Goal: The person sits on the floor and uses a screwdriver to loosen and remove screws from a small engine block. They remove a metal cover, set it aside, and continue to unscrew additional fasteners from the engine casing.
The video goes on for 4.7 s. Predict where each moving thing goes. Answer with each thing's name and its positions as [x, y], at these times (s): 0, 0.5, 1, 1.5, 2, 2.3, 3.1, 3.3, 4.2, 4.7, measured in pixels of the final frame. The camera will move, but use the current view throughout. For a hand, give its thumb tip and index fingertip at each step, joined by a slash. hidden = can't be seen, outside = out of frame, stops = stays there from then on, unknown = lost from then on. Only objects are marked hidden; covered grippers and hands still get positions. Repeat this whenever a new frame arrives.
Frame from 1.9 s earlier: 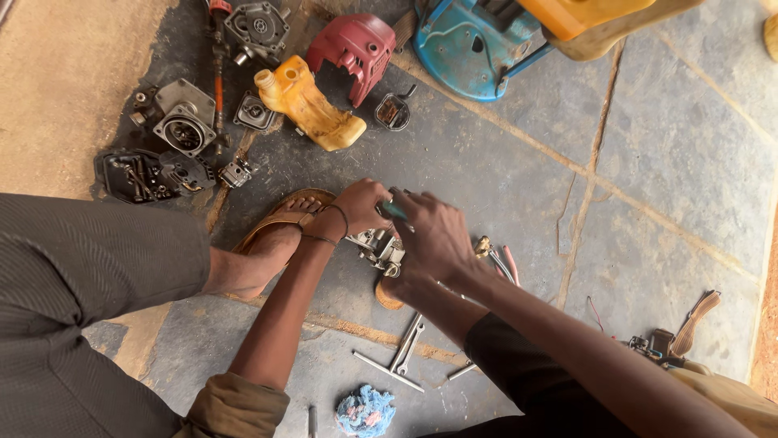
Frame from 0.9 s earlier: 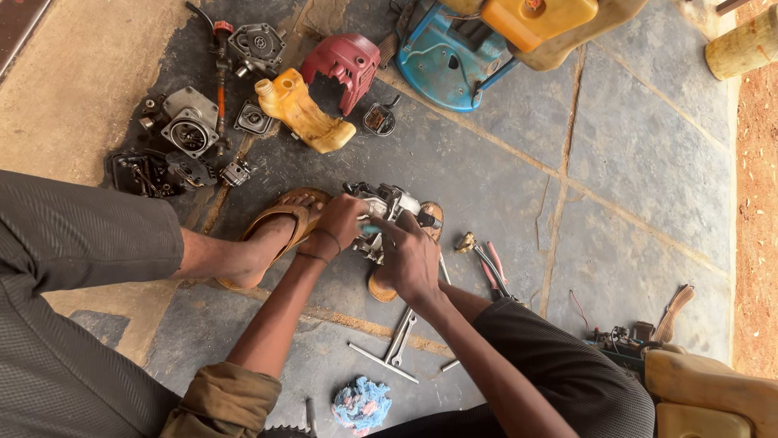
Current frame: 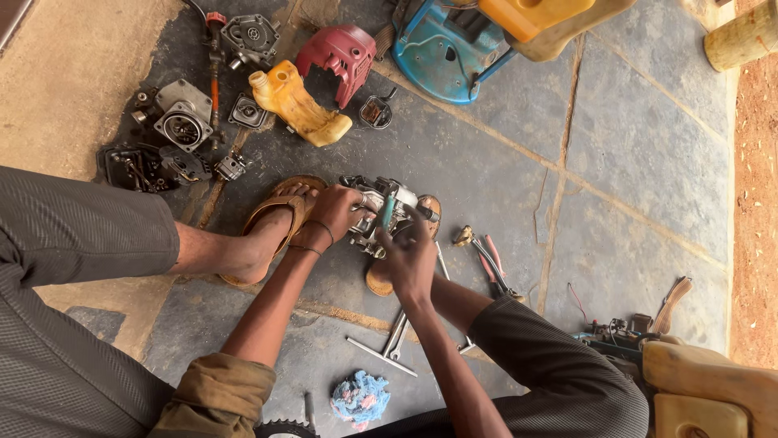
left hand: [371, 215]/[373, 204] [372, 211]/[373, 203] [370, 212]/[370, 204] [372, 212]/[370, 202] [373, 211]/[371, 202] [369, 208]/[369, 197] [372, 210]/[369, 202] [372, 212]/[367, 203] [372, 213]/[366, 213] [359, 209]/[360, 194]
right hand: [385, 239]/[401, 217] [378, 230]/[396, 210] [380, 226]/[379, 224] [383, 224]/[381, 197] [377, 226]/[377, 225] [389, 227]/[400, 212] [392, 218]/[394, 212] [372, 227]/[390, 202] [382, 236]/[364, 216] [369, 211]/[403, 197]

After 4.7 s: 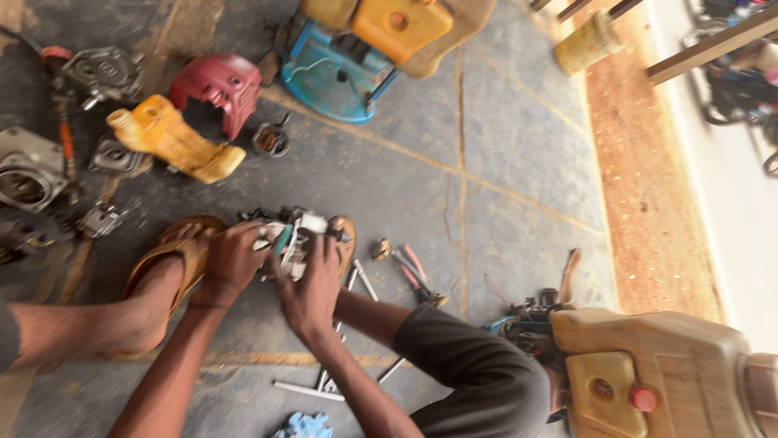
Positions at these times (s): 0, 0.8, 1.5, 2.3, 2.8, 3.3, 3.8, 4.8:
teal T-handle screwdriver: [282, 240] [287, 258] [295, 256] [386, 280] [380, 267] [446, 285] [457, 292] [476, 303]
silver metal muffler cover: [270, 238] [270, 238] [274, 251] [265, 246] [257, 235] [220, 188] [277, 174] [274, 178]
left hand: [271, 245]/[269, 230] [277, 253]/[275, 237] [287, 285]/[265, 228] [293, 290]/[267, 224] [285, 272]/[261, 210] [243, 224]/[186, 159] [283, 203]/[263, 146] [272, 244]/[272, 195]
right hand: [273, 253]/[309, 230] [267, 270]/[281, 234] [291, 264]/[295, 239] [380, 277]/[392, 247] [374, 269]/[389, 236] [438, 284]/[461, 258] [312, 233]/[281, 236] [475, 305]/[474, 291]

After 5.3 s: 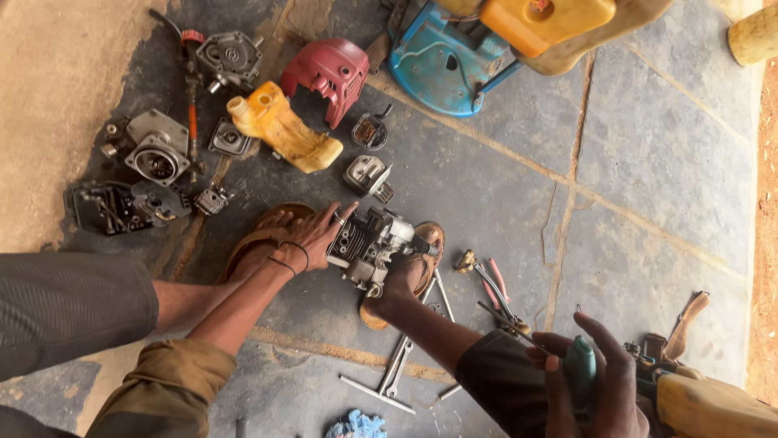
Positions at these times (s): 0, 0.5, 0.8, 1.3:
teal T-handle screwdriver: [565, 359] [563, 350] [567, 360] [577, 372]
left hand: [319, 259]/[355, 202] [335, 251]/[365, 215] [333, 248]/[370, 223] [350, 290]/[357, 221]
right hand: [557, 353]/[586, 324] [554, 349]/[587, 314] [558, 354]/[589, 314] [569, 368]/[596, 324]

